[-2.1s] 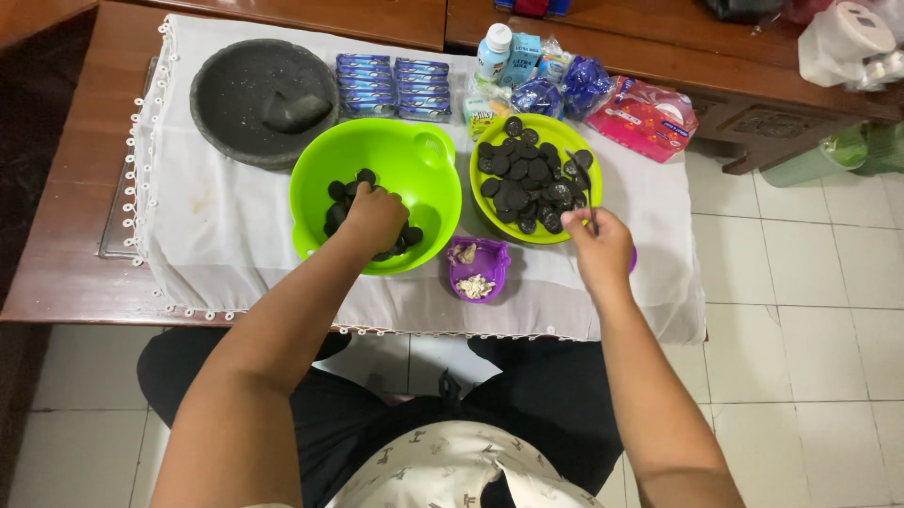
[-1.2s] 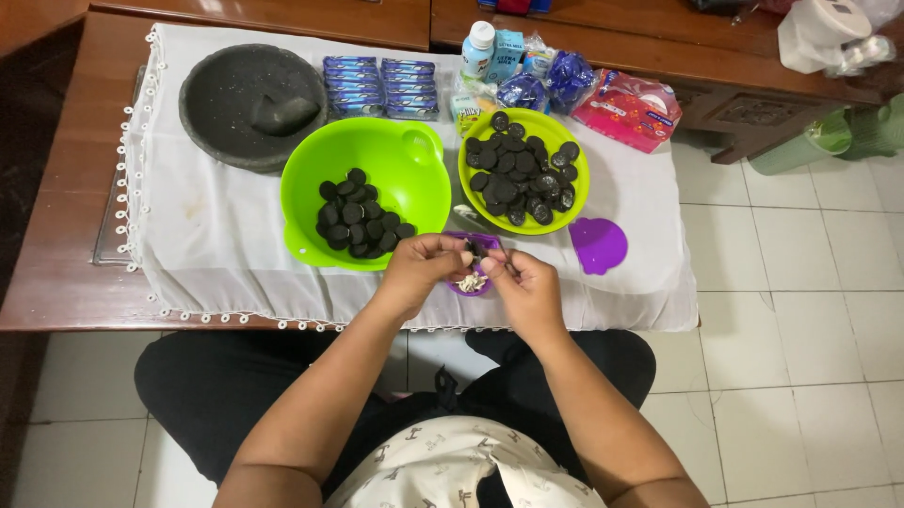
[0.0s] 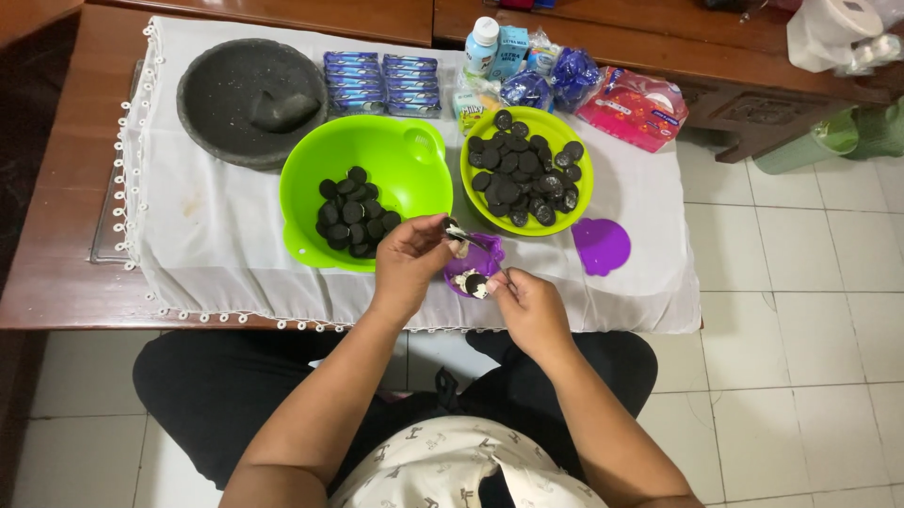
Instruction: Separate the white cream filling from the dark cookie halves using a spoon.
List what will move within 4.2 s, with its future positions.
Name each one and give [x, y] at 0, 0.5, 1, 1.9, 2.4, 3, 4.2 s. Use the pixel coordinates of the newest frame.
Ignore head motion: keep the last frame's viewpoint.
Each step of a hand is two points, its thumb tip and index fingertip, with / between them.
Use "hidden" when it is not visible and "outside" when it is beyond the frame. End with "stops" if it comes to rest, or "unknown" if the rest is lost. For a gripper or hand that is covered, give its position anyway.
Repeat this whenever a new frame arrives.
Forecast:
metal spoon: [477, 246] [486, 247] [588, 231] [506, 245] [496, 255] [501, 252] [517, 245]
dark cookie half: [451, 229] [457, 229] [482, 160] hidden hidden hidden hidden
dark cookie half with cream: [476, 285] [482, 285] [543, 261] [469, 249] [475, 246] [479, 247] hidden
left hand: [458, 247]/[443, 215] [465, 249]/[449, 216] [485, 168]/[482, 152] [470, 266]/[461, 234] [483, 263]/[468, 229] [487, 266]/[474, 232] [397, 232]/[401, 225]
right hand: [491, 285]/[490, 291] [495, 284]/[493, 286] [558, 266]/[558, 264] [519, 266]/[496, 270] [515, 289]/[499, 289] [520, 287]/[503, 287] [533, 281]/[515, 278]

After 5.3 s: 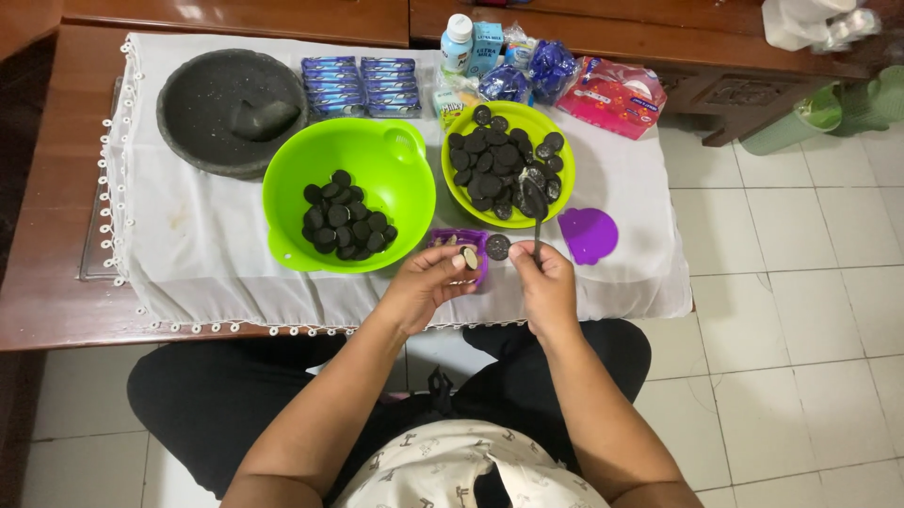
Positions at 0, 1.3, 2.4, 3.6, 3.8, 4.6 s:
metal spoon: [538, 216] [470, 250] [474, 254] [536, 240] [547, 243] [502, 250]
dark cookie half with cream: [469, 257] [451, 241] [452, 243] [479, 149] hidden hidden
left hand: [466, 260]/[470, 248] [456, 257]/[445, 232] [463, 255]/[448, 224] [485, 161]/[482, 136] [447, 142]/[439, 123] [366, 222]/[376, 224]
right hand: [514, 246]/[513, 244] [493, 275]/[476, 271] [497, 288]/[482, 284] [547, 281]/[532, 274] [556, 280]/[540, 273] [521, 284]/[503, 279]

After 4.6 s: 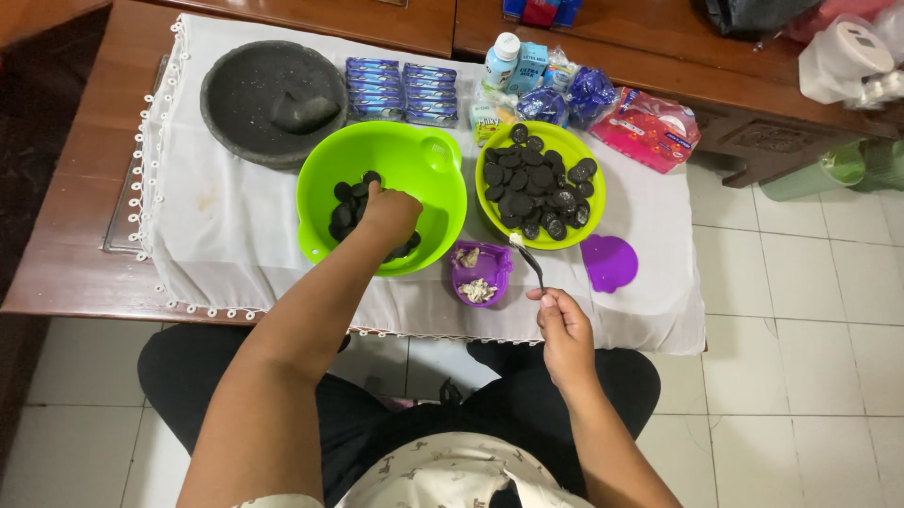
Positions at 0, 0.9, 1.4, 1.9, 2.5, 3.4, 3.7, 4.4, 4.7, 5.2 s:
metal spoon: [533, 264] [498, 267] [527, 250] [557, 240] [511, 262] [571, 258] [599, 260] [526, 240] [516, 249] [501, 279]
dark cookie half: hidden hidden [501, 263] [491, 263] [487, 252] [518, 219] [530, 162] hidden hidden hidden
dark cookie half with cream: hidden hidden [513, 262] [515, 265] [494, 293] [542, 288] [558, 287] [493, 270] [485, 266] [482, 263]
left hand: [396, 221]/[405, 224] [500, 275]/[494, 261] [502, 276]/[498, 258] [492, 274]/[490, 248] [490, 262]/[481, 240] [522, 237]/[513, 211] [538, 172]/[534, 148] [498, 292]/[492, 253] [491, 285]/[482, 251] [487, 277]/[478, 249]
right hand: [547, 300]/[530, 293] [504, 282]/[506, 274] [524, 270]/[520, 267] [530, 270]/[530, 265] [511, 296]/[509, 295] [560, 296]/[556, 294] [576, 295]/[572, 292] [501, 277]/[502, 281] [514, 285]/[500, 284] [522, 312]/[507, 312]

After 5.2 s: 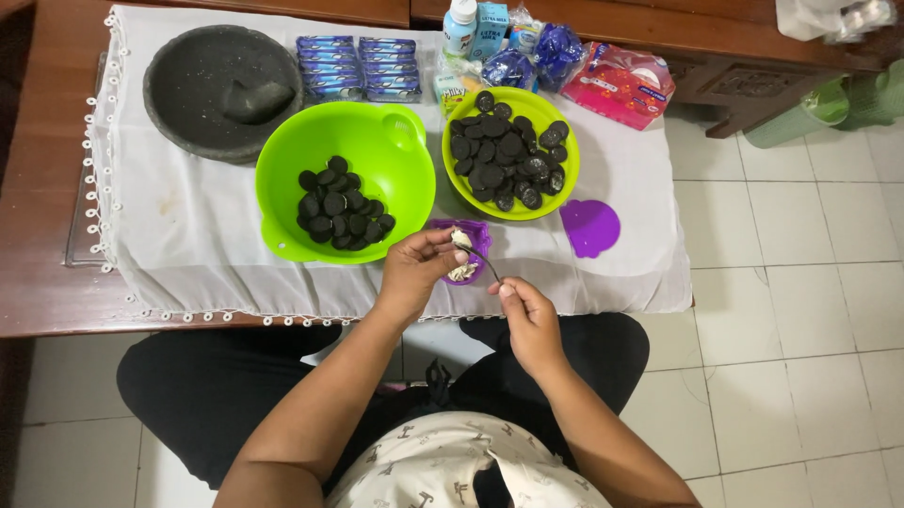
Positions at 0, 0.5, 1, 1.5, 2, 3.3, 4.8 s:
metal spoon: [480, 257] [491, 249] [489, 253] [496, 245] [489, 255] [488, 270] [529, 246]
dark cookie half with cream: [460, 243] [471, 243] [469, 246] [480, 263] [479, 259] [448, 273] [510, 176]
left hand: [467, 257]/[455, 229] [480, 258]/[469, 229] [476, 258]/[466, 232] [484, 280]/[476, 238] [488, 269]/[480, 254] [452, 285]/[445, 268] [516, 190]/[509, 169]
right hand: [504, 289]/[489, 290] [511, 284]/[496, 285] [509, 288]/[493, 290] [516, 278]/[501, 278] [507, 279]/[497, 292] [520, 289]/[512, 282] [544, 283]/[535, 271]

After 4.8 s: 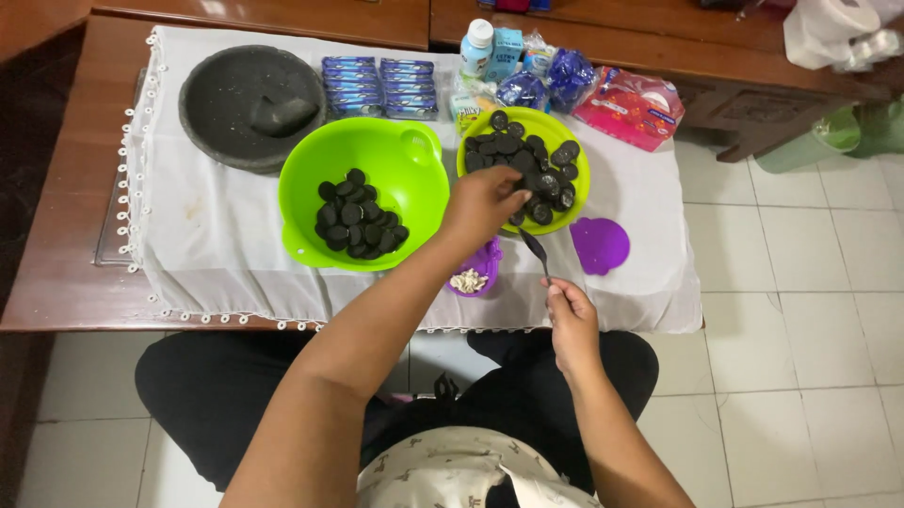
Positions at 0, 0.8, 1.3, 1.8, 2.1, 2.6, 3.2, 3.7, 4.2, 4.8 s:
metal spoon: [538, 253] [510, 253] [488, 217] [467, 249] [478, 250] [565, 186] [513, 211] [520, 235] [525, 212] [505, 224]
dark cookie half with cream: hidden hidden [464, 240] [464, 254] [467, 245] [464, 252] [482, 219] [474, 216] [499, 247] [452, 225]
left hand: [526, 197]/[520, 177] [362, 209]/[363, 201] [458, 241]/[456, 230] [474, 259]/[468, 245] [477, 258]/[468, 245] [463, 262]/[462, 235] [484, 239]/[477, 216] [478, 232]/[469, 210] [504, 263]/[498, 236] [462, 240]/[445, 211]
right hand: [552, 290]/[543, 278] [524, 285]/[513, 274] [471, 249]/[477, 233] [477, 259]/[476, 258] [481, 258]/[479, 257] [536, 215]/[537, 217] [539, 228]/[526, 225] [547, 249]/[543, 246] [512, 241]/[514, 238] [520, 248]/[505, 246]

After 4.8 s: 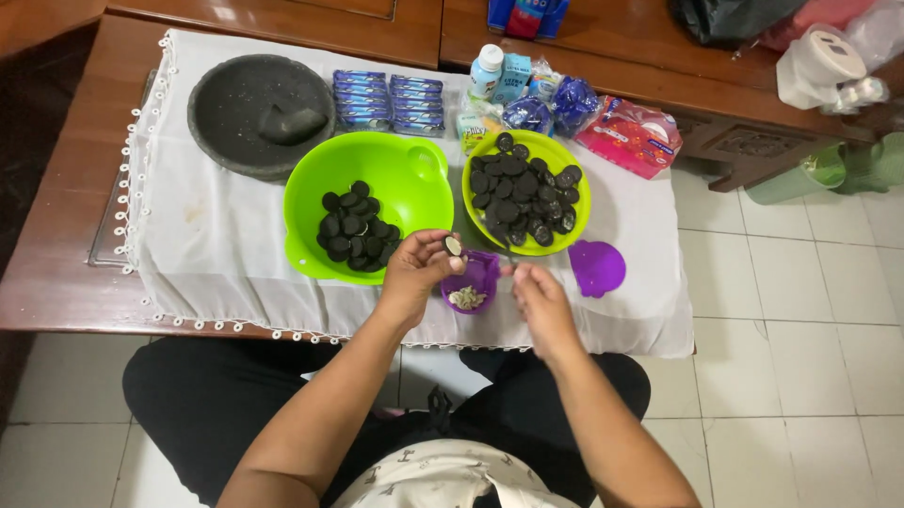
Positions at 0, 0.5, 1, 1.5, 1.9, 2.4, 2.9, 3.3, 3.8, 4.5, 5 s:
metal spoon: [506, 247] [476, 264] [485, 260] [502, 262] [514, 264] [536, 261] [573, 259] [528, 259] [517, 266] [437, 256] [487, 232]
dark cookie half with cream: [453, 246] [460, 253] [465, 252] [484, 274] [472, 262] [516, 273] hidden hidden hidden hidden hidden
dark cookie half: hidden hidden hidden hidden hidden hidden hidden hidden hidden [435, 273] [461, 263]
left hand: [463, 261]/[447, 231] [470, 271]/[453, 240] [470, 267]/[457, 239] [485, 294]/[475, 242] [478, 280]/[471, 241] [516, 291]/[522, 258] [479, 155]/[474, 139] [371, 227]/[374, 221] [396, 224]/[385, 212] [428, 279]/[426, 271] [432, 281]/[438, 268]
right hand: [521, 271]/[506, 268] [498, 293]/[488, 286] [509, 292]/[495, 286] [520, 290]/[507, 286] [529, 297]/[515, 290] [553, 293]/[540, 287] [580, 296]/[568, 288] [542, 292]/[528, 286] [533, 302]/[517, 294] [430, 286]/[431, 275] [477, 261]/[472, 262]

